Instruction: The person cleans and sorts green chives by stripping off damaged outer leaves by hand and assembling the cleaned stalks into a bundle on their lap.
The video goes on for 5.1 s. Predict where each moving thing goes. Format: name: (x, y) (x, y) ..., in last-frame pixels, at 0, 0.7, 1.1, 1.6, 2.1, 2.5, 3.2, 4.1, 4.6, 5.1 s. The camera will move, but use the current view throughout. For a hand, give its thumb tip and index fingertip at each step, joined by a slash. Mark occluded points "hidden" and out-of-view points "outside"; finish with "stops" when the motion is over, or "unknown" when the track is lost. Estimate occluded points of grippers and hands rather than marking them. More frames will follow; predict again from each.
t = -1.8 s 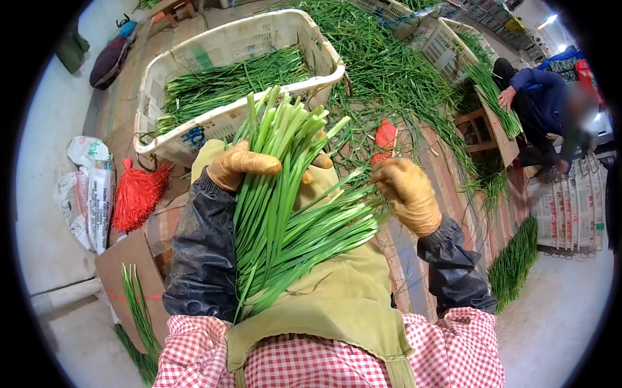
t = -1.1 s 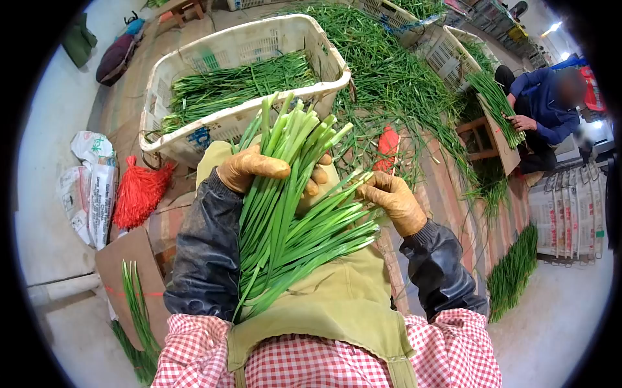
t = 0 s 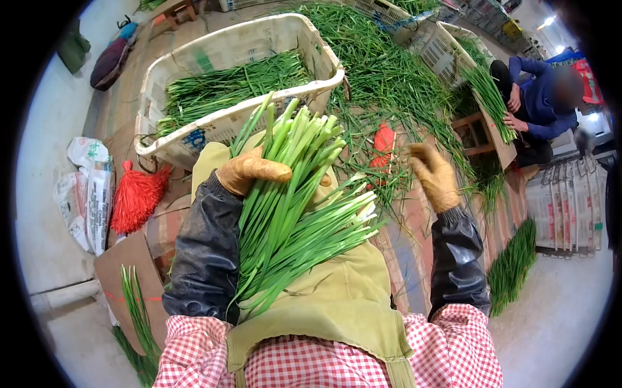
large bundle of green chives: (282, 189) (267, 181) (271, 186) (266, 182) (265, 182) (266, 182) (273, 189) (279, 190) (282, 190) (288, 198)
small bunch of loose green chives: (326, 233) (326, 233) (326, 233) (326, 233) (326, 233) (326, 233) (326, 233) (322, 239) (327, 246) (327, 246)
left hand: (286, 176)/(320, 146) (260, 166)/(303, 148) (269, 172)/(305, 147) (260, 162)/(306, 153) (256, 161)/(307, 144) (257, 160)/(306, 139) (278, 169)/(313, 145) (278, 170)/(313, 148) (282, 176)/(308, 148) (290, 184)/(324, 158)
right hand: (410, 161)/(411, 147) (356, 168)/(365, 166) (343, 130)/(345, 130) (373, 204)/(361, 189) (372, 147)/(361, 151) (372, 197)/(362, 181) (358, 145)/(348, 136) (351, 179)/(351, 183) (330, 148)/(325, 151) (336, 145)/(329, 129)

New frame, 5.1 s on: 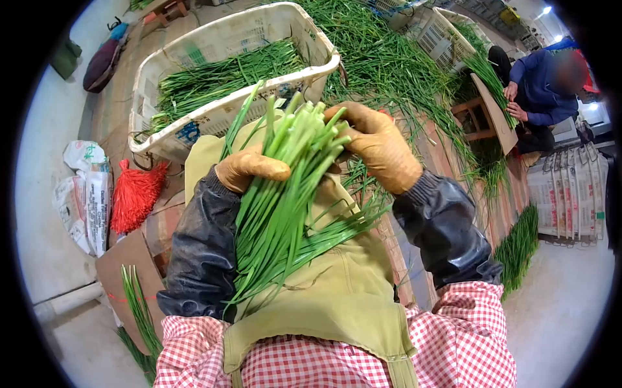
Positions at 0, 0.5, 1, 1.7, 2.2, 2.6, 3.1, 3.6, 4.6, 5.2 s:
large bundle of green chives: (282, 187) (279, 179) (277, 186) (262, 180) (253, 177) (246, 176) (260, 177) (269, 184) (286, 191) (294, 228)
small bunch of loose green chives: (328, 236) (328, 236) (328, 236) (328, 236) (328, 236) (328, 236) (324, 234) (319, 245) hidden hidden
left hand: (282, 172)/(319, 144) (276, 160)/(321, 128) (280, 176)/(320, 147) (242, 168)/(297, 131) (232, 156)/(293, 132) (218, 153)/(283, 130) (245, 157)/(304, 120) (260, 165)/(315, 145) (296, 177)/(327, 156) (319, 205)/(351, 204)
right hand: (331, 130)/(324, 113) (383, 193)/(382, 195) (369, 185)/(369, 183) (382, 142)/(380, 139) (347, 214)/(344, 199) (427, 157)/(430, 143) (364, 176)/(365, 174) (376, 183)/(373, 179) (355, 135)/(353, 143) (326, 174)/(315, 119)

